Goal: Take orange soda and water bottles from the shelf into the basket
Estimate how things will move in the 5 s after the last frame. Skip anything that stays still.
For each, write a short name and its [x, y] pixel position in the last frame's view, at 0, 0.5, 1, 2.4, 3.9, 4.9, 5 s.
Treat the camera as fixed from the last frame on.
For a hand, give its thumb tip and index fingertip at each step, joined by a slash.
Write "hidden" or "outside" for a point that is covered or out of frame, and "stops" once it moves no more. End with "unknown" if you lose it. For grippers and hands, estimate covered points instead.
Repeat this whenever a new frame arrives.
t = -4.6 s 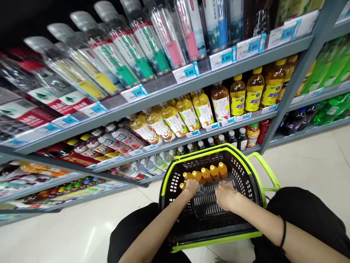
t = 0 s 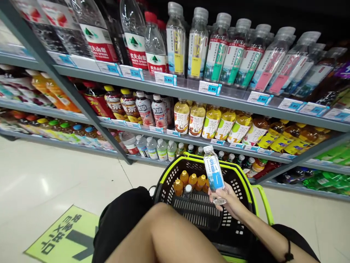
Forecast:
clear water bottle with white cap and blue label: [214, 175] [230, 172] [219, 166] [214, 163] [218, 164] [215, 166] [214, 165]
right hand: [217, 191]/[212, 188] [231, 188]/[223, 183] [217, 186]/[218, 175] [218, 184]/[215, 176] [230, 177]/[219, 195] [231, 177]/[217, 194] [230, 179]/[216, 191]

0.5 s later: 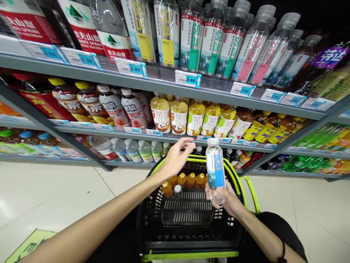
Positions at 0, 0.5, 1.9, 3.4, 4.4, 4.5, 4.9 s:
clear water bottle with white cap and blue label: [215, 172] [204, 167] [199, 164] [203, 165] [200, 168] [198, 167] [195, 166]
left hand: [196, 144]/[195, 140] [208, 166]/[203, 147] [200, 159]/[193, 144] [190, 144]/[193, 138] [186, 140]/[193, 139] [181, 137]/[192, 138] [177, 137]/[192, 138]
right hand: [217, 190]/[209, 184] [203, 189]/[204, 176] [204, 186]/[201, 177] [217, 176]/[205, 198] [218, 176]/[203, 196] [217, 179]/[203, 193] [206, 194]/[211, 188]

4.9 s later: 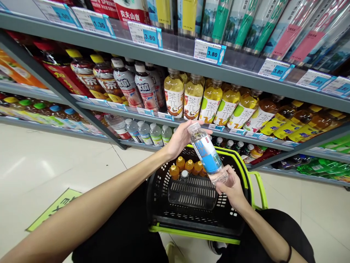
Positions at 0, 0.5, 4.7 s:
clear water bottle with white cap and blue label: [207, 153] [213, 153] [201, 193]
left hand: [192, 119]/[206, 124] [192, 120]/[207, 127] outside
right hand: [216, 182]/[221, 178] [223, 177]/[236, 170] outside

